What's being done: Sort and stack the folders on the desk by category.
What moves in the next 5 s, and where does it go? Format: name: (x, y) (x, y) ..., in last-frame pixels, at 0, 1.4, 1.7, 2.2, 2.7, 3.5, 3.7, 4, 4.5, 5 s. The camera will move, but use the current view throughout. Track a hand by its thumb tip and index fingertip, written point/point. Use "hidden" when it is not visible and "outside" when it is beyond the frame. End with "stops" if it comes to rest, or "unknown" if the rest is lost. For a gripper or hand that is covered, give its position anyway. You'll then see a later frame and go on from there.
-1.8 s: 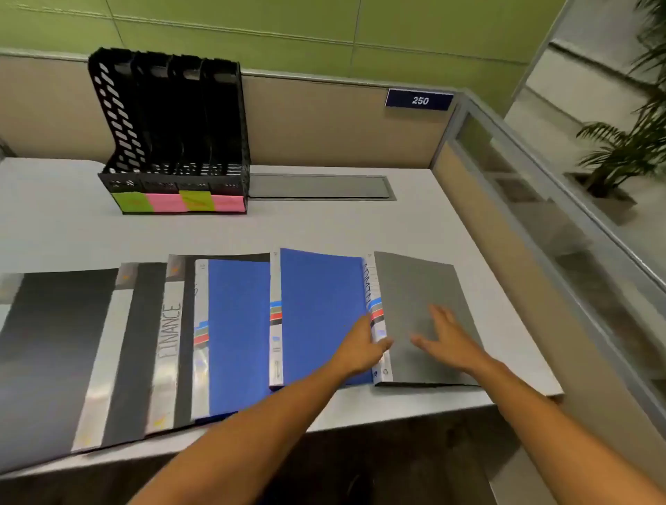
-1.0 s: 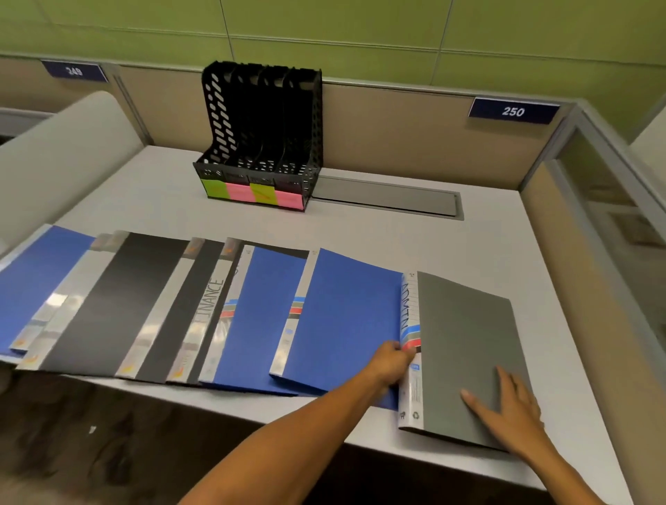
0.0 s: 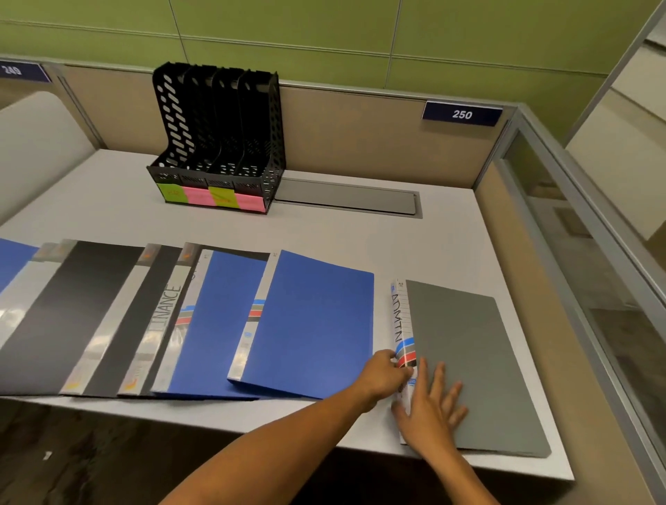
grey ADMIN folder: (468, 367) (428, 344) stops
blue ADMIN folder: (12, 260) (12, 260) (12, 260) (12, 260) (12, 260) (12, 260) (12, 260) (12, 260) (12, 260) outside
blue HR folder: (208, 323) (216, 318) (222, 319) (229, 321) stops
left hand: (412, 368)/(402, 356) (186, 358)/(179, 331) (183, 360)/(187, 330) (190, 366)/(189, 344) (179, 363)/(181, 346) outside outside outside outside outside
right hand: (392, 398)/(427, 360) (222, 368)/(236, 313) (243, 366)/(253, 314) (249, 371)/(268, 324) (240, 373)/(265, 334) (82, 403)/(94, 355) (49, 394)/(76, 349) (47, 379)/(95, 334) (77, 370)/(104, 329) (79, 370)/(99, 326)

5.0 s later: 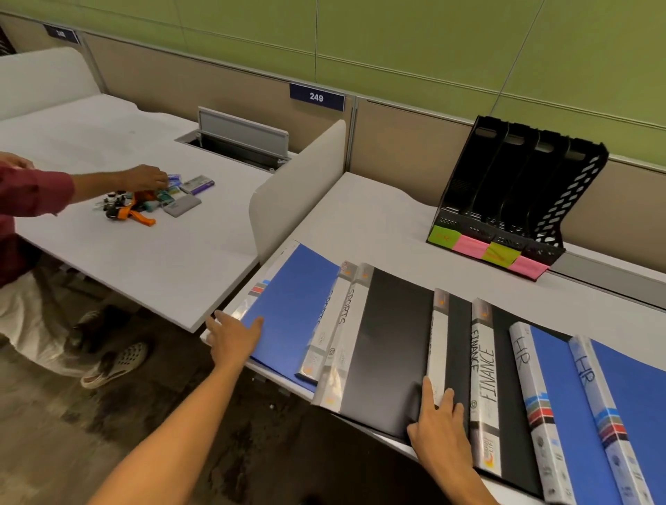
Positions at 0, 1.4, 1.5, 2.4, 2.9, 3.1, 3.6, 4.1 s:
blue ADMIN folder: (283, 310) (435, 171) (505, 199) outside outside outside outside outside
left hand: (262, 321)/(221, 319) (372, 224)/(338, 209) (419, 241)/(401, 232) outside outside outside outside outside
right hand: (417, 420)/(431, 376) (467, 336)/(472, 314) (544, 327)/(526, 310) outside outside outside outside outside

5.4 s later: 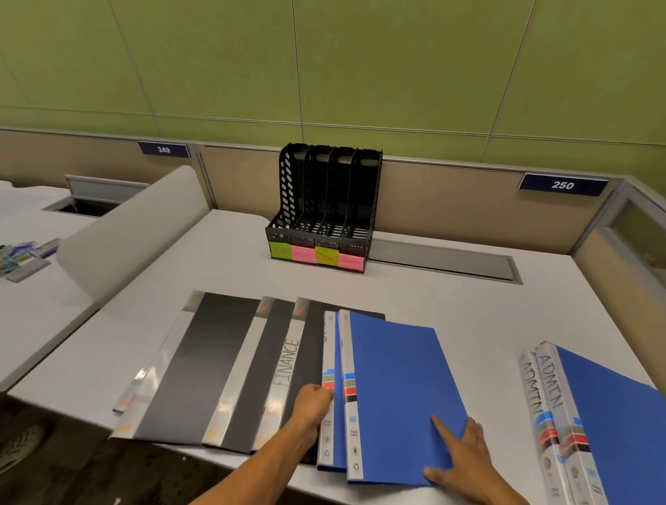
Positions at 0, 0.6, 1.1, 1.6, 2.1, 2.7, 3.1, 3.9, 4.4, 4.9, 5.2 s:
blue HR folder: (401, 396) (397, 392) (409, 387) (358, 306) (270, 323) (202, 339) (254, 322) (384, 347) (385, 365) (298, 377) (206, 353)
blue HR folder: (333, 387) (328, 380) (331, 367) (331, 367) (376, 396) (371, 391) (382, 387) (318, 315) (336, 339) (225, 368) (128, 344)
left hand: (338, 391)/(337, 400) (337, 387)/(323, 384) (381, 398)/(358, 379) (314, 334)/(302, 314) (213, 342)/(215, 343) (161, 355)/(159, 360) (212, 339)/(208, 334) (329, 344)/(314, 329) (339, 383)/(327, 359) (227, 360)/(240, 362) (120, 362)/(132, 356)
right hand: (419, 468)/(439, 411) (408, 462)/(449, 409) (410, 462)/(453, 405) (430, 389)/(433, 384) (361, 424)/(424, 390) (379, 424)/(440, 406) (427, 414)/(437, 401) (427, 371)/(418, 364) (409, 389)/(404, 385) (343, 399)/(342, 391) (260, 369)/(264, 363)

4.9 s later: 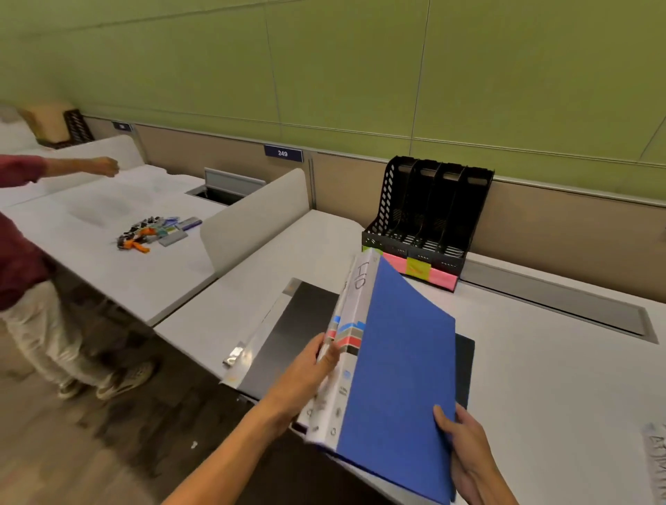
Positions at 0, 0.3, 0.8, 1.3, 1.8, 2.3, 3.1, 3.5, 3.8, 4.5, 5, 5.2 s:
blue HR folder: (390, 375) (311, 334) (207, 298) (221, 301) (239, 301) stops
blue HR folder: (328, 349) (251, 309) (159, 282) (180, 284) (199, 287) (206, 341) (206, 341) (206, 341) hidden hidden hidden hidden
black FINANCE folder: (464, 364) (464, 364) (464, 364) (464, 364) (464, 364) (464, 364) (426, 402) (436, 403) (470, 422) (524, 454) (530, 436) (546, 436)
black FINANCE folder: (339, 353) (339, 353) (339, 353) (339, 353) (339, 353) (339, 353) (351, 364) (354, 364) (369, 373) (366, 310) (408, 275) (452, 300)
left hand: (343, 340)/(347, 346) (253, 321)/(255, 320) (152, 304)/(159, 292) (170, 304)/(173, 294) (194, 307)/(196, 298) (268, 312)/(272, 294) (356, 369)/(342, 358) (363, 366)/(340, 360) (370, 382)/(340, 356) (346, 299)/(330, 282) (380, 284)/(372, 269) (399, 274)/(397, 272)
right hand: (428, 410)/(427, 403) (350, 359)/(353, 355) (228, 337)/(227, 313) (224, 325)/(255, 321) (243, 327)/(270, 319) (340, 342)/(345, 325) (429, 424)/(490, 433) (454, 431)/(488, 439) (497, 456)/(520, 452) outside/(598, 483) (576, 475)/(601, 453) (572, 463)/(594, 443)

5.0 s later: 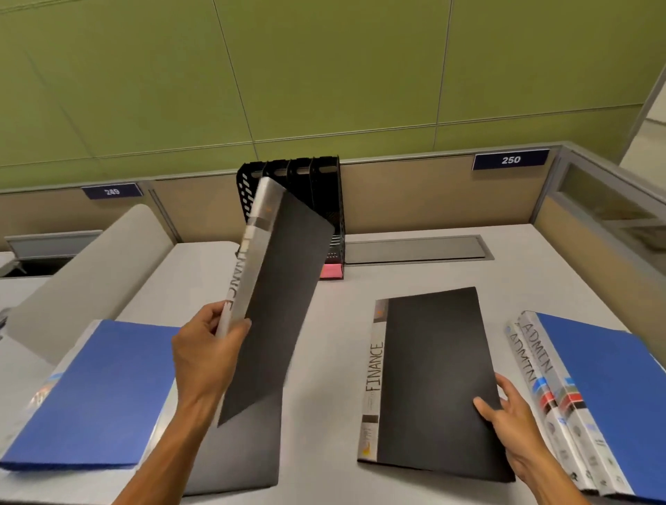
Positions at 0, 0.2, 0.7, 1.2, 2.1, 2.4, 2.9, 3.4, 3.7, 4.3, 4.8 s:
black FINANCE folder: (435, 383) (445, 377) (483, 414) (481, 319) (401, 393) stops
black FINANCE folder: (271, 297) (320, 305) (396, 378) (444, 400) (467, 414) (462, 394) (462, 394) (462, 394) (462, 394) (462, 394) (467, 408)
black folder with silver spine: (237, 443) (237, 443) (237, 443) (237, 443) (237, 443) (237, 443) (219, 401) (218, 396) (234, 395) (225, 400) (216, 399)
black folder with silver spine: hidden hidden hidden hidden hidden hidden hidden (178, 380) (197, 377) hidden hidden
left hand: (247, 317)/(232, 305) (262, 299)/(261, 296) (343, 349)/(348, 350) (389, 372)/(382, 363) (422, 397)/(399, 384) (361, 393)/(349, 376) (184, 422)/(145, 428) (198, 421)/(175, 410) (208, 417)/(184, 406) (184, 427)/(159, 421) (395, 398)/(368, 372)
right hand: (472, 400)/(481, 373) (466, 393)/(475, 366) (446, 400)/(460, 366) (491, 404)/(500, 390) (501, 448)/(517, 404) (442, 397)/(451, 361) (288, 427)/(300, 390) (263, 437)/(272, 421) (263, 439)/(277, 423) (444, 368)/(462, 341) (478, 404)/(521, 393)

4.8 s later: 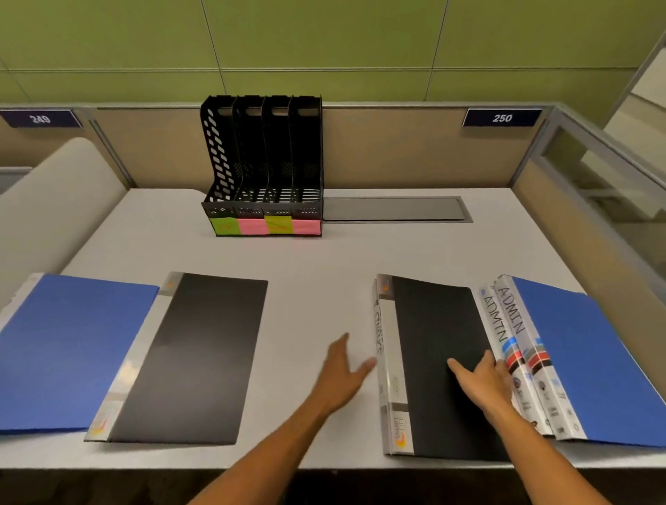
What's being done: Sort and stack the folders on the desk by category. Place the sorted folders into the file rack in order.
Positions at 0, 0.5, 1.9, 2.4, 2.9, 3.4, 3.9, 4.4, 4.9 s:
grey ADMIN folder: (513, 359) (513, 359) (505, 335) (424, 333) (424, 311) stops
blue ADMIN folder: (583, 359) (583, 359) (554, 351) (455, 338) (453, 340) (448, 354) (469, 337) (450, 277) (335, 252)
black FINANCE folder: (381, 359) (361, 453) hidden hidden hidden hidden hidden hidden hidden
black FINANCE folder: (439, 364) (367, 364) (317, 360) stops
left hand: (375, 358)/(348, 332) (327, 380)/(305, 350) (545, 399)/(520, 364) (430, 377)/(422, 352) (427, 358)/(397, 338) (425, 380)/(394, 355) (450, 377)/(425, 339) (369, 316)/(354, 276) (281, 263)/(283, 244)
right hand: (450, 361)/(490, 350) (372, 374)/(411, 351) (551, 375)/(585, 369) (453, 371)/(484, 352) (452, 374)/(484, 353) (459, 393)/(489, 368) (505, 355)/(532, 353) unknown

